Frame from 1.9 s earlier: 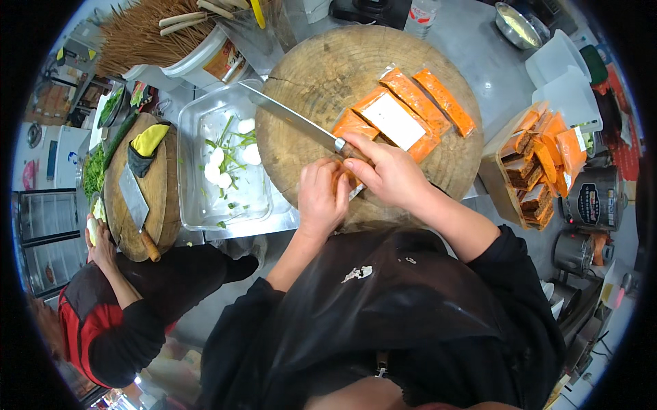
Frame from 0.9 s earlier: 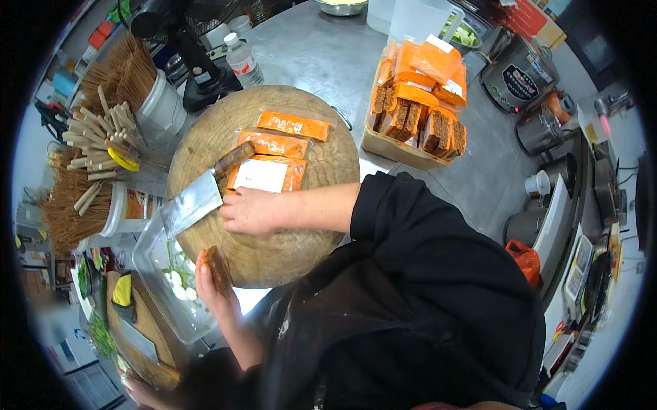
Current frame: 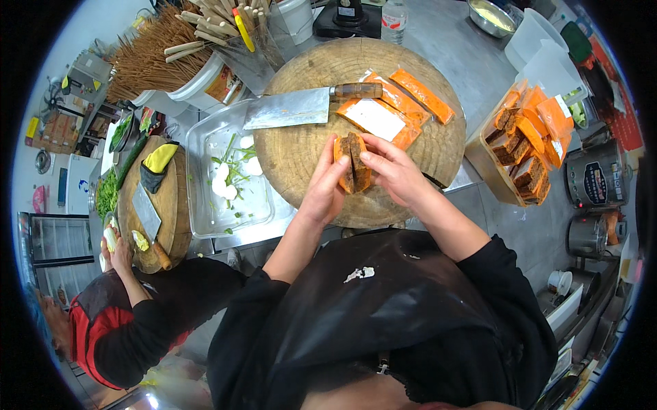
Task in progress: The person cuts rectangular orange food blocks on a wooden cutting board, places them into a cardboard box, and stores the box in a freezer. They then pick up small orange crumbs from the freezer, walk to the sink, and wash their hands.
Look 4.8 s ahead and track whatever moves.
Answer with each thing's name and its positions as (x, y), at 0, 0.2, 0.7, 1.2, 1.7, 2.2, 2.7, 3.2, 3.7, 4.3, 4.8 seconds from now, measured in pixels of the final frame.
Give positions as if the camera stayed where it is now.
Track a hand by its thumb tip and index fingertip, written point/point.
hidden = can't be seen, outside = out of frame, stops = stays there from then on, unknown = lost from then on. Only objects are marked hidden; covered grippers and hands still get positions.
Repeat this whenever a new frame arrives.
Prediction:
square orange half block in wrapper: (345, 164) (349, 162) (365, 149) (366, 146) (393, 149) (504, 177) (528, 172) (530, 176) (530, 172) (528, 166) (525, 159)
square orange half block in wrapper: (361, 163) (368, 161) (379, 151) (394, 133) (404, 160) (517, 185) (540, 178) (543, 180) (545, 175) (542, 165) (538, 160)
left hand: (343, 157)/(338, 133) (361, 172)/(361, 137) (380, 147)/(380, 122) (343, 114)/(377, 122) (409, 163)/(409, 146) (505, 215)/(501, 136) (531, 204)/(526, 147) (522, 201)/(526, 147) (516, 191)/(522, 168) (507, 186)/(517, 163) (506, 174)/(512, 155)
right hand: (363, 152)/(354, 139) (373, 155)/(363, 138) (390, 143)/(380, 122) (404, 104)/(393, 124) (415, 137)/(403, 150) (517, 168)/(506, 154) (539, 167)/(538, 154) (538, 166)/(540, 153) (541, 166)/(545, 155) (532, 160)/(541, 149) (530, 156)/(537, 145)

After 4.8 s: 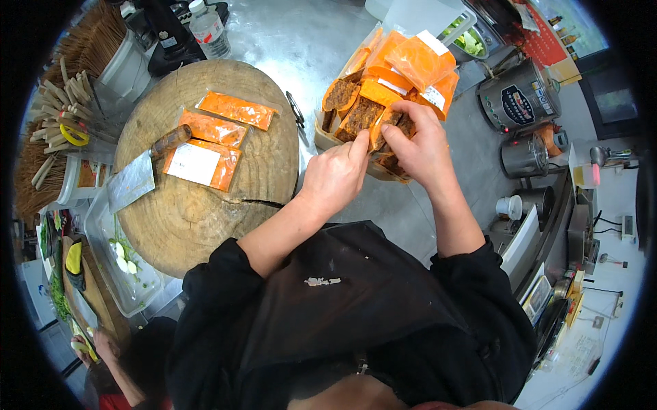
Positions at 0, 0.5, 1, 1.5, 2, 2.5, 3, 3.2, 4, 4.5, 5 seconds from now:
square orange half block in wrapper: (384, 130) (388, 132) (387, 129) (386, 130) (387, 131) (393, 128) (398, 129) (357, 116) (169, 89) (177, 101) (154, 115)
square orange half block in wrapper: (401, 126) (404, 128) (400, 136) (398, 138) (400, 141) (409, 146) (409, 146) (409, 146) (409, 146) hidden hidden
left hand: (364, 157)/(363, 133) (371, 158)/(368, 130) (371, 159)/(373, 129) (372, 159)/(370, 130) (387, 167)/(368, 124) (388, 160)/(381, 114) (383, 148)/(391, 102) (389, 151)/(395, 100) (152, 96)/(159, 86) (162, 100)/(155, 101) (162, 230)/(157, 211)
right hand: (388, 126)/(399, 106) (390, 121)/(410, 99) (400, 112)/(414, 107) (397, 118)/(409, 119) (394, 128)/(400, 124) (407, 117)/(410, 100) (404, 108)/(408, 92) (408, 110)/(409, 92) (427, 112)/(430, 103) (331, 137)/(332, 125) (174, 147)/(156, 141)

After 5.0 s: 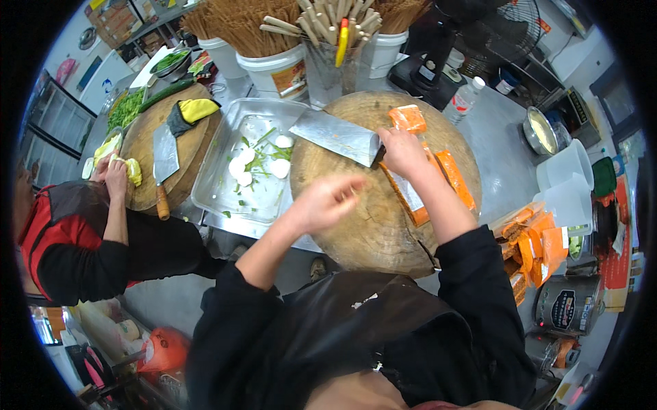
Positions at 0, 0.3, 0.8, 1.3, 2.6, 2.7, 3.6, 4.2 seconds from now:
cleaver with wooden handle: (349, 140) (357, 121) (518, 209) (452, 205) (367, 219) (363, 218) (390, 210) (385, 211)
orange block with white label: (409, 195) (409, 195) (415, 195) (386, 218) (381, 213) (380, 212) (384, 209) (386, 208)
left hand: (356, 201)/(362, 184) (356, 243)/(372, 219) (408, 172)/(415, 163) (372, 239)/(370, 198) (353, 228)/(354, 208) (352, 228)/(353, 210) (368, 220)/(371, 204) (371, 222)/(374, 203)
right hand: (390, 152)/(381, 132) (397, 144)/(395, 128) (503, 244)/(509, 227) (456, 246)/(457, 230) (408, 276)/(388, 237) (407, 277)/(388, 237) (421, 259)/(412, 212) (418, 268)/(404, 219)

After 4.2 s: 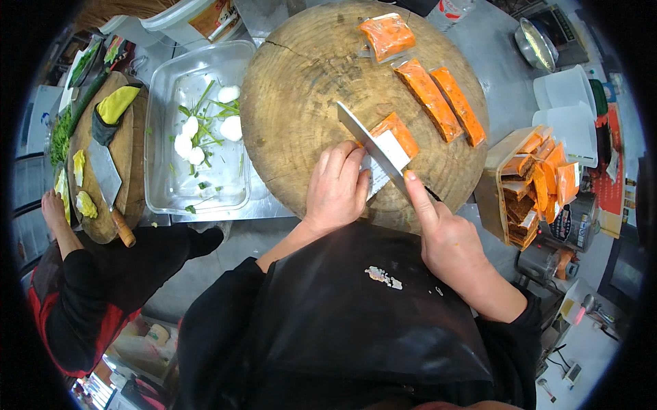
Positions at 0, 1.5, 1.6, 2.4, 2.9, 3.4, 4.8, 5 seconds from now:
cleaver with wooden handle: (377, 154) (388, 167) (385, 162) (401, 164) (381, 143) (385, 137) (329, 81) (311, 100)
orange block with white label: (380, 156) (364, 196) (364, 196) (364, 196) (367, 153) (367, 151) (325, 178) (260, 178)
left hand: (363, 174)/(363, 151) (391, 118)/(396, 92) (402, 105)/(406, 81) (390, 121)/(392, 102) (360, 143)/(356, 124) (365, 150)/(359, 126) (329, 202)/(293, 149) (267, 206)/(252, 156)
right hand: (431, 227)/(410, 175) (418, 189)/(407, 137) (417, 188)/(407, 136) (421, 181)/(415, 129) (423, 218)/(428, 178) (432, 225)/(439, 198) (368, 161)/(375, 103) (377, 172)/(360, 128)

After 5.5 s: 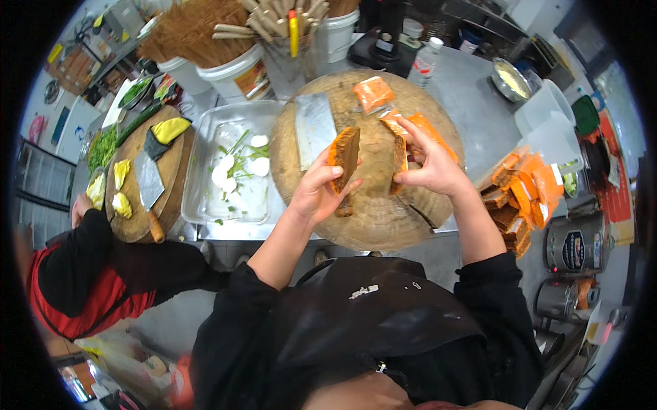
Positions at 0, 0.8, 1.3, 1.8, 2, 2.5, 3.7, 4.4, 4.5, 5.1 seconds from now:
orange block with white label: (344, 159) (502, 221) (535, 226) (538, 244) (529, 236) (514, 217) (517, 220) (512, 221) stops
orange half block with white label: (399, 164) (510, 227) (526, 235) (529, 254) (522, 247) (520, 227) (521, 234) stops
left hand: (343, 170)/(349, 142) (483, 244)/(498, 184) (490, 234)/(505, 214) (495, 230)/(511, 222) (497, 224)/(510, 216) (491, 214)/(508, 207) (495, 225)/(510, 216) (493, 228)/(509, 216) (491, 231)/(509, 216) (512, 198)/(527, 193)
right hand: (398, 179)/(393, 127) (498, 234)/(513, 207) (529, 231)/(543, 219) (534, 251)/(547, 239) (523, 244)/(540, 230) (505, 224)/(524, 207) (508, 233)/(526, 220) (505, 233)/(525, 219) (505, 234)/(525, 219) (502, 236)/(520, 221)

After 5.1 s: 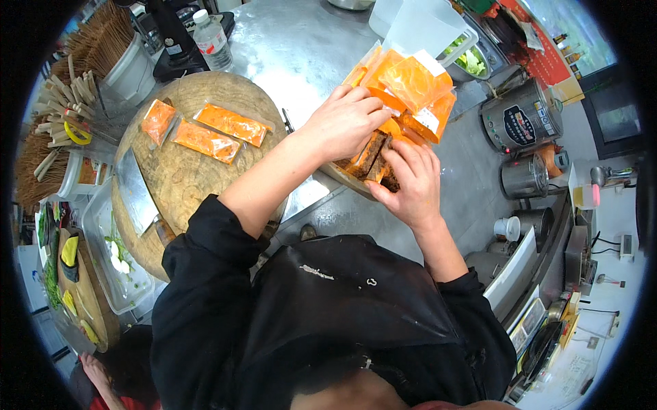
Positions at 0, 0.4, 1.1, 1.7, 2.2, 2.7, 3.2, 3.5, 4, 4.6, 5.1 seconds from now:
orange block with white label: (379, 159) (376, 154) (397, 169) stops
orange half block with white label: (391, 174) (390, 170) (416, 179) (416, 179) (416, 179) (416, 179) (416, 179) (416, 179) (416, 179) hidden hidden
long orange strip in wrapper: (206, 141) (206, 141) (206, 141) (206, 141) (211, 141) (209, 156) (207, 176) (206, 187) (258, 167) (381, 161) (391, 152)
long orange strip in wrapper: (231, 124) (231, 124) (231, 124) (231, 124) (231, 124) (234, 125) (254, 154) (286, 146) (393, 125) (396, 126) (402, 127)
left hand: (367, 129)/(387, 111) (371, 116)/(386, 100) (346, 178)/(360, 149) (320, 177)/(327, 131) (191, 148)/(195, 126) (191, 164)/(199, 145) (191, 190)/(197, 163) (190, 199)/(192, 174) (238, 179)/(246, 149) (347, 154)/(372, 133) (377, 146)/(391, 130)
right hand: (374, 183)/(391, 154) (374, 179)/(389, 154) (411, 180)/(431, 157) (412, 181)/(431, 153) (270, 166)/(263, 131) (250, 156)/(244, 136) (276, 155)/(268, 157) (320, 151)/(311, 151) (433, 138)/(412, 138) (441, 158)/(434, 150) (412, 182)/(422, 173)

